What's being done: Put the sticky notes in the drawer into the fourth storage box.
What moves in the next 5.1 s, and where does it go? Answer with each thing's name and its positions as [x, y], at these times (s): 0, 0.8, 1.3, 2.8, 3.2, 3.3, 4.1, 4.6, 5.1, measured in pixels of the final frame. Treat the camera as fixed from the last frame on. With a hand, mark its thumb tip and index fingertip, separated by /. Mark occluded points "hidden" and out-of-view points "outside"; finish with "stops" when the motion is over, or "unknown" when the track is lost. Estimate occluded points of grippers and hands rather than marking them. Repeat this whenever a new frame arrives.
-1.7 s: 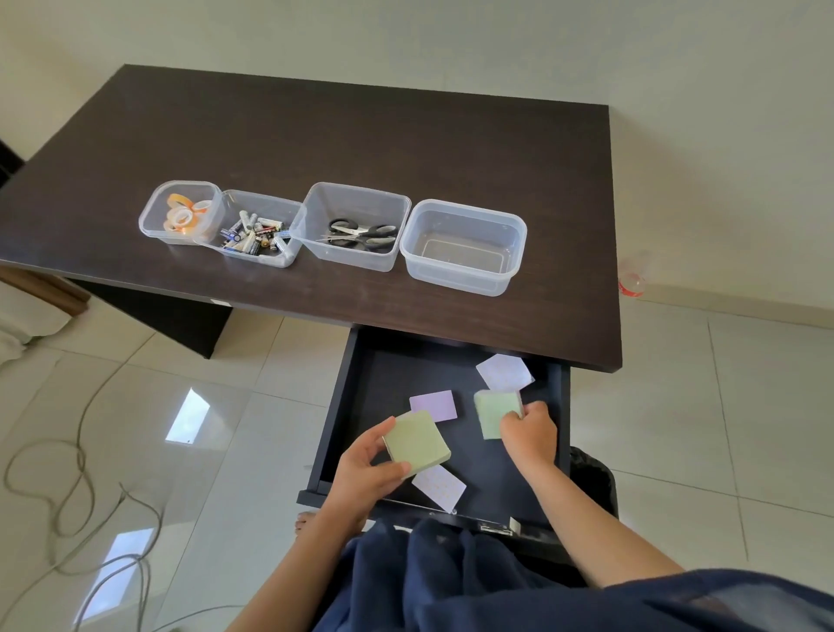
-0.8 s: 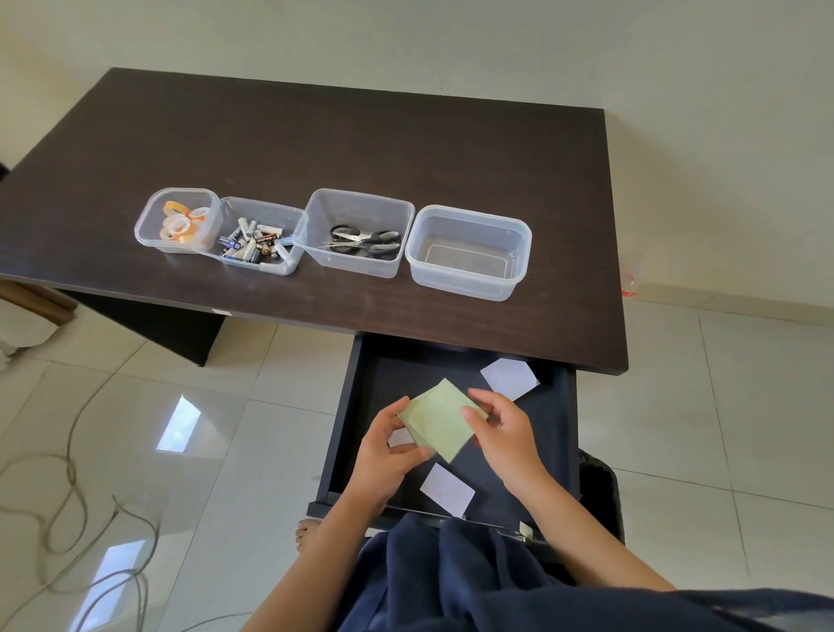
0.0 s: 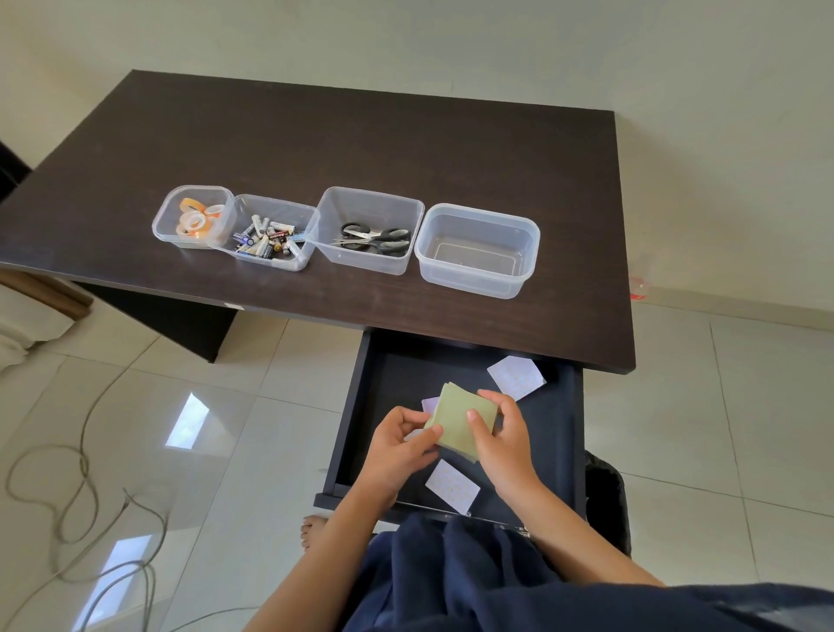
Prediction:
green sticky note stack: [455, 424] [458, 421] [439, 416] [435, 424] [446, 412] [446, 413] [389, 449] [374, 461] [415, 447]
green sticky note pad: [463, 420] [463, 419] [442, 413] hidden hidden hidden hidden hidden hidden
yellow sticky note pad with white back: [516, 377] [516, 377] [516, 375] [446, 408] [456, 403] [456, 406] [389, 440] [373, 452] [413, 438]
pale lilac sticky note pad: [452, 486] [452, 486] [452, 486] [452, 486] [452, 486] [452, 486] [449, 484] [449, 476] [437, 419]
left hand: [441, 426]/[431, 424] [445, 420]/[442, 406] [425, 419]/[425, 398] [419, 427]/[413, 400] [429, 418]/[426, 383] [429, 418]/[426, 383] [372, 449]/[370, 427] [359, 460]/[353, 436] [404, 449]/[401, 423]
right hand: [471, 411]/[478, 393] [468, 409]/[473, 389] [512, 381]/[535, 381] [449, 433]/[451, 415] [461, 409]/[480, 374] [460, 411]/[478, 375] [448, 489]/[456, 459] [450, 487]/[457, 476] [418, 426]/[436, 413]

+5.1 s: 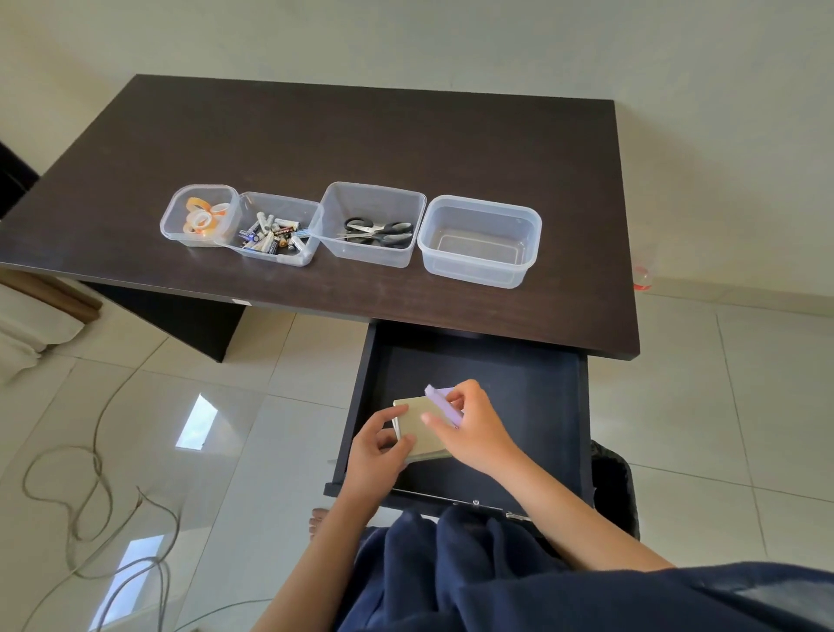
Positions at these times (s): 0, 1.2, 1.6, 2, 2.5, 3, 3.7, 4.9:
green sticky note stack: [422, 434] [421, 406] [415, 417] [395, 432] [368, 444] [384, 438] [410, 434] [387, 439]
yellow sticky note pad with white back: [420, 425] [436, 384] [430, 396] [404, 408] [379, 434] [396, 426] hidden hidden
pale lilac sticky note pad: [443, 405] [418, 391] [409, 404] [387, 423] [355, 436] [371, 429] [384, 427] hidden
purple sticky note pad: [451, 401] [451, 401] [451, 401] [451, 401] [449, 405] [442, 403] [412, 416] [382, 426]
left hand: [412, 436]/[408, 411] [403, 406]/[397, 379] [402, 414]/[395, 390] [384, 432]/[380, 412] [353, 443]/[347, 423] [368, 438]/[363, 418] [397, 434]/[388, 401] [378, 435]/[370, 402]
right hand: [424, 413]/[442, 401] [418, 393]/[437, 381] [410, 404]/[427, 392] [411, 409]/[410, 411] [461, 421]/[460, 389] [441, 422]/[448, 392] [412, 409]/[423, 377] [403, 415]/[401, 388]

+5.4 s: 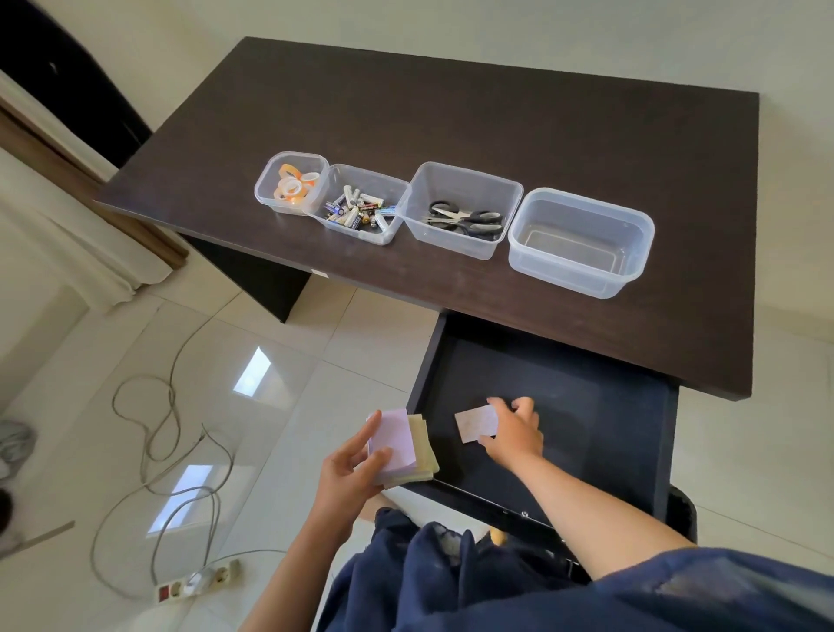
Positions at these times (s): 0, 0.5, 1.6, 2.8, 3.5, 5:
green sticky note stack: [405, 452] [424, 451] [480, 426] [479, 414] [481, 416] [488, 409]
yellow sticky note pad with white back: [418, 444] [439, 442] hidden hidden hidden hidden
purple sticky note pad: [392, 442] [413, 437] hidden hidden hidden hidden
pink sticky note pad: [477, 424] [490, 435] [484, 408] [478, 398] [478, 403] [485, 400]
left hand: [389, 448]/[382, 414] [410, 442]/[404, 410] [474, 423]/[463, 387] [462, 403]/[455, 373] [467, 403]/[455, 369] [478, 400]/[452, 364]
right hand: [480, 438]/[491, 403] [492, 433]/[497, 434] [490, 413]/[486, 386] [476, 404]/[496, 359] [503, 383]/[517, 368] [493, 387]/[521, 351]

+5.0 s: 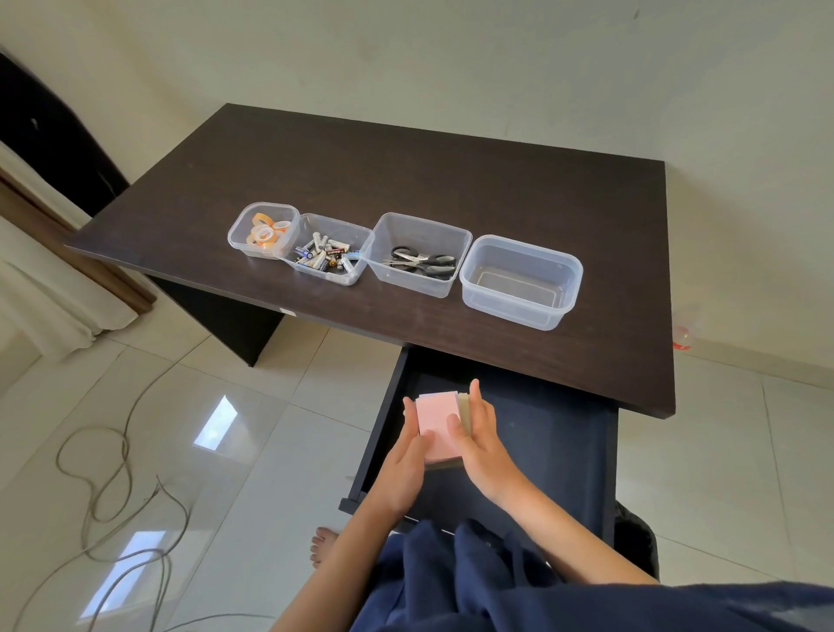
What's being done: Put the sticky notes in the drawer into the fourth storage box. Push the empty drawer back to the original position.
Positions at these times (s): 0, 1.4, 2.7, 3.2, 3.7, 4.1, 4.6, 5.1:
green sticky note stack: [443, 434] [471, 396] [495, 283] stops
pink sticky note pad: [439, 425] [463, 382] [490, 272] [490, 276] [485, 272] [482, 265] stops
left hand: [432, 424]/[410, 393] [460, 384]/[462, 358] [460, 278]/[466, 261] [462, 277]/[468, 259] [461, 280]/[465, 261] [440, 273]/[446, 249] [354, 282]/[356, 260] [356, 278]/[357, 255]
right hand: [446, 412]/[473, 379] [462, 392]/[472, 348] [479, 276]/[498, 261] [489, 278]/[520, 277] [481, 278]/[516, 260] [483, 254]/[504, 240] [432, 287]/[439, 278] [429, 303]/[441, 281]

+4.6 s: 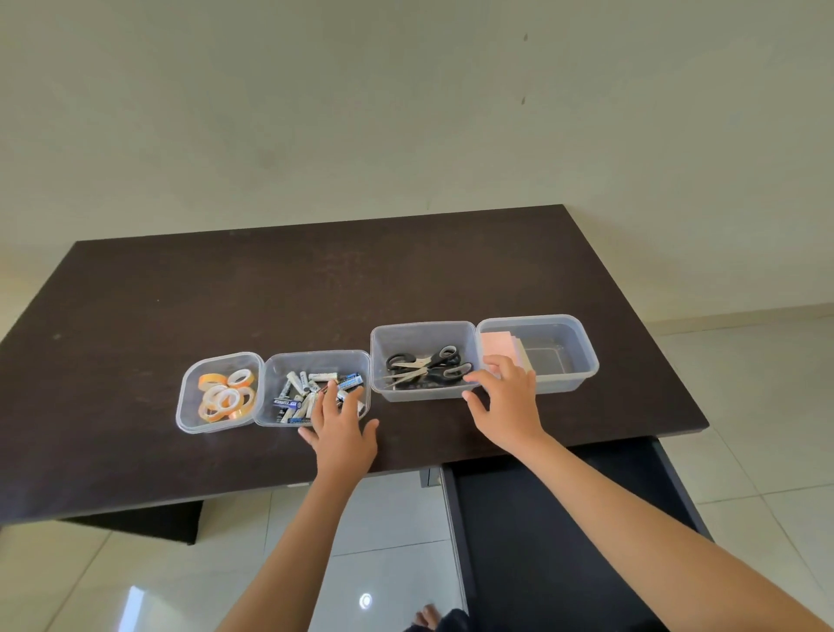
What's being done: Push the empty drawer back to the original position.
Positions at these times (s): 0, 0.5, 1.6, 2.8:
black desk drawer: [573, 547] [573, 547] [577, 540] [553, 465]
left hand: [372, 418]/[361, 390] [373, 412]/[361, 385] outside [480, 477]/[440, 441]
right hand: [465, 393]/[465, 380] [477, 414]/[475, 385] outside [546, 472]/[608, 463]

